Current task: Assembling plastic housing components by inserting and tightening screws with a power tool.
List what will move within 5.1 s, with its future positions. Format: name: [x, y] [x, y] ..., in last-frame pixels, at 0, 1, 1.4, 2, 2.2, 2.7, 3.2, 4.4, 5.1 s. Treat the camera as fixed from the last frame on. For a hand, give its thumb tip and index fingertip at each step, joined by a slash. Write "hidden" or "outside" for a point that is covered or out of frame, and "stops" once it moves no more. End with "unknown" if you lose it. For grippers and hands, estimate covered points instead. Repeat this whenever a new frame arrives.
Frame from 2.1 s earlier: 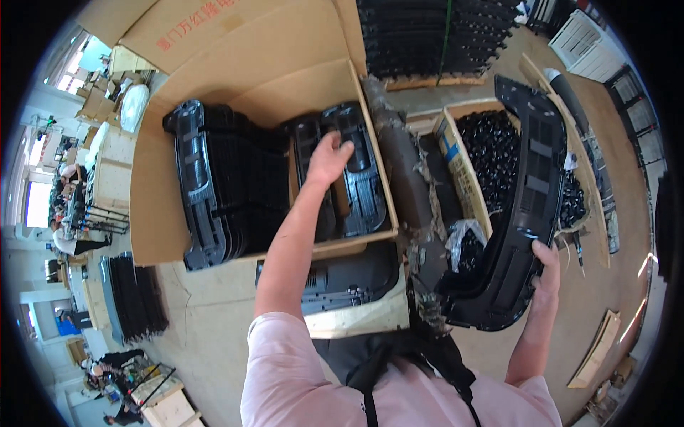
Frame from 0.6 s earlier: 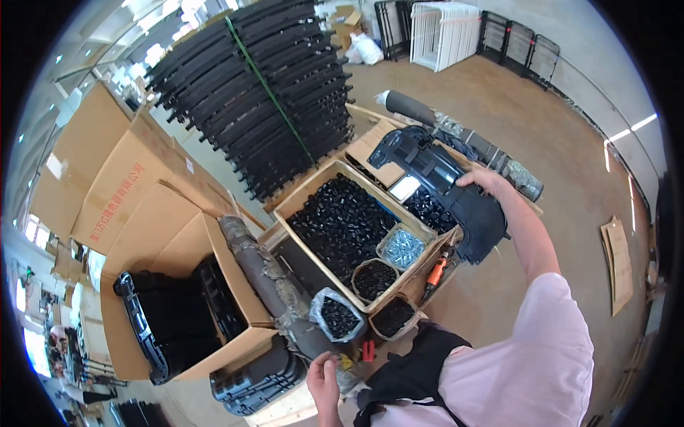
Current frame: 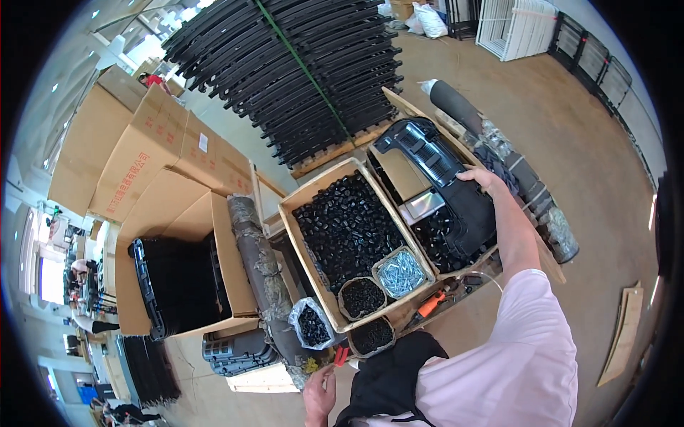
stack of black plastic housing panels: [449, 181] [436, 176] [426, 184] stops
black vented plastic panel: hidden hidden [404, 179] [319, 289] [316, 272] [343, 257] [336, 253] [341, 249] [341, 249]
black vented plastic panel: hidden hidden hidden hidden [320, 253] [322, 207] [315, 208] stops
left hand: [332, 376]/[331, 369] [339, 362]/[337, 355] [351, 324]/[346, 312] [312, 286]/[322, 275] [302, 275]/[312, 261] [334, 274]/[337, 271] [323, 270]/[328, 266] [355, 251]/[352, 248] [352, 265]/[360, 264]
right hand: [458, 177]/[458, 169] [441, 199]/[449, 166] [433, 205]/[416, 181] [376, 303]/[339, 261] [365, 275]/[326, 246] [353, 213]/[318, 195] [346, 214]/[326, 191] [426, 333]/[424, 322] [409, 328]/[406, 318]

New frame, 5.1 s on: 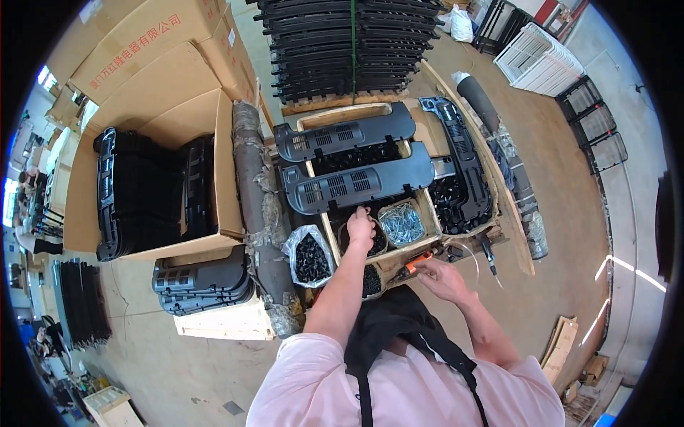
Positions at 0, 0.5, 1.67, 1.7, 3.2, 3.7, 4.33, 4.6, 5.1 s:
handful of small black plastic clips: hidden [354, 223] [366, 235] [366, 233] [366, 251] [373, 239] [374, 239] [368, 235] [343, 222]
handful of silver metal pins: hidden hidden hidden hidden [411, 219] [396, 227] [387, 232] [378, 232] hidden
left hand: [361, 206]/[367, 207] [349, 207]/[359, 207] [359, 221]/[364, 215] [360, 221]/[365, 215] [367, 234]/[367, 231] [380, 240]/[374, 232] [381, 241]/[374, 231] [373, 239]/[367, 228] [348, 227]/[341, 216]
right hand: [421, 277]/[418, 266] [420, 259]/[414, 250] [402, 218]/[402, 217] [402, 217]/[402, 216] [413, 206]/[397, 209] [397, 222]/[391, 224] [385, 232]/[384, 234] [380, 231]/[378, 232] [354, 219]/[355, 216]

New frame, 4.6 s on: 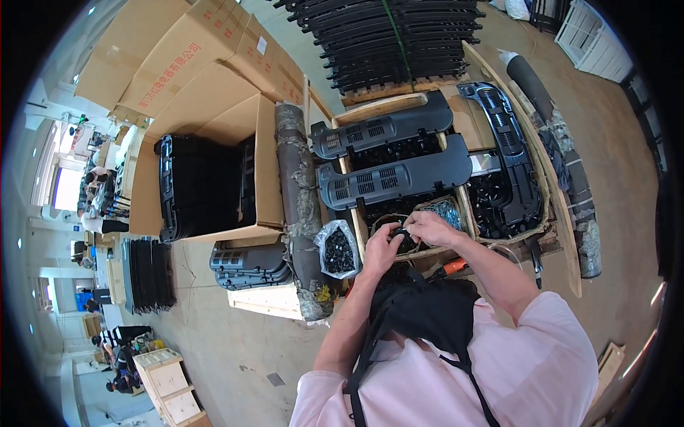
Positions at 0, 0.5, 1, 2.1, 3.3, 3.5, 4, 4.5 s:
handful of small black plastic clips: [397, 232] [372, 217] [361, 200] [379, 241] [431, 204] [435, 190] stops
left hand: [401, 236]/[397, 224] [376, 223]/[371, 212] [364, 208]/[359, 196] [369, 219]/[381, 225] [433, 211]/[429, 199] [439, 197]/[436, 185] [435, 196]/[432, 183] [428, 195]/[427, 180]
right hand: [409, 228]/[409, 229] [382, 215]/[385, 212] [374, 201]/[375, 195] [407, 212]/[400, 212] [441, 208]/[442, 206] [448, 194]/[449, 190] stops

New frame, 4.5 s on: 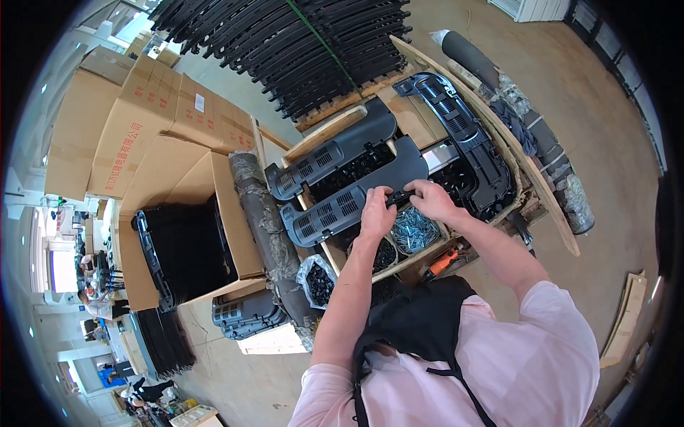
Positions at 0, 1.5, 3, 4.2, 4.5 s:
handful of small black plastic clips: [394, 199] [391, 247] [307, 190] [316, 217] [341, 199]
handful of silver metal pins: hidden [395, 240] hidden hidden [340, 180]
left hand: [391, 208]/[386, 193] [396, 247]/[394, 244] [312, 194]/[306, 185] [311, 209]/[314, 201] [345, 200]/[342, 194]
right hand: [413, 199]/[407, 192] [396, 236]/[396, 234] [317, 185]/[318, 183] [324, 173]/[318, 169] [336, 175]/[331, 169]

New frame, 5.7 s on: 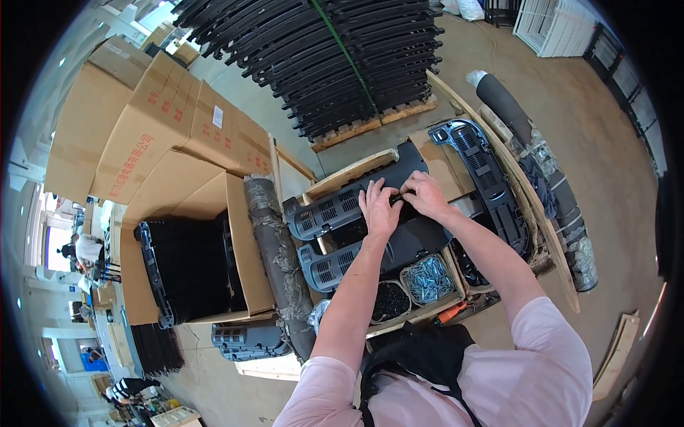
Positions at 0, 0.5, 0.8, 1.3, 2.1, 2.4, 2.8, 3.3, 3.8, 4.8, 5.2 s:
left hand: [402, 204]/[397, 192] [400, 206]/[393, 187] [380, 206]/[371, 191] [355, 307]/[356, 301] [373, 283]/[379, 276] [373, 273]/[379, 271] [375, 269]/[384, 270] [371, 269]/[383, 266] [378, 280]/[380, 280] [379, 286]/[387, 285] [376, 283]/[384, 286]
right hand: [408, 196]/[407, 193] [410, 195]/[410, 190] [407, 204]/[407, 199] [388, 299]/[379, 296] [397, 289]/[397, 285] [396, 291]/[396, 287] [396, 291]/[395, 286] [381, 297]/[375, 289] [427, 316]/[426, 310] [442, 306]/[448, 311] [454, 316]/[444, 312]

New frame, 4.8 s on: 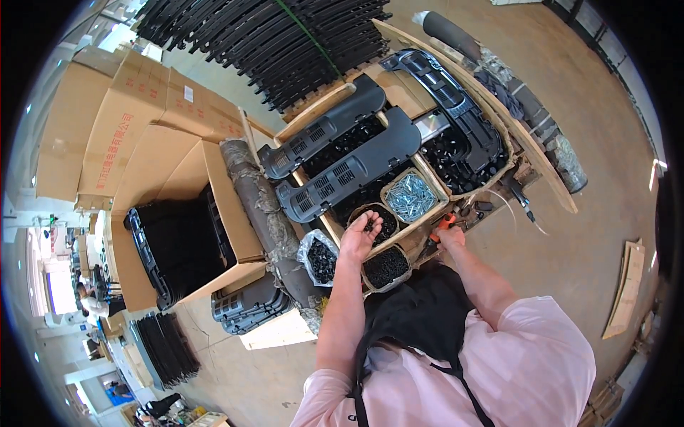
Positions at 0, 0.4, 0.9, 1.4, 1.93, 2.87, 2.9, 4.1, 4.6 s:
orange power screwdriver: [441, 230] [447, 233] [438, 219] [439, 172] [444, 165] [441, 137] [441, 137] [416, 143] [440, 144]
handful of small black screws: [370, 225] [363, 230] [369, 228] [383, 209] [398, 190] hidden hidden hidden [393, 195]
left hand: [361, 214]/[369, 213] [357, 214]/[366, 215] [364, 213]/[370, 210] [372, 192]/[382, 192] [388, 173]/[397, 174] [389, 169]/[396, 179] [389, 168]/[396, 178] [392, 166]/[397, 179] [385, 187]/[392, 182]
right hand: [432, 231]/[440, 236] [444, 231]/[433, 230] [427, 235]/[421, 207] [424, 190]/[419, 161] [428, 177]/[427, 149] [423, 146]/[422, 124] [423, 147]/[422, 125] [405, 159]/[398, 140] [423, 154]/[420, 130]

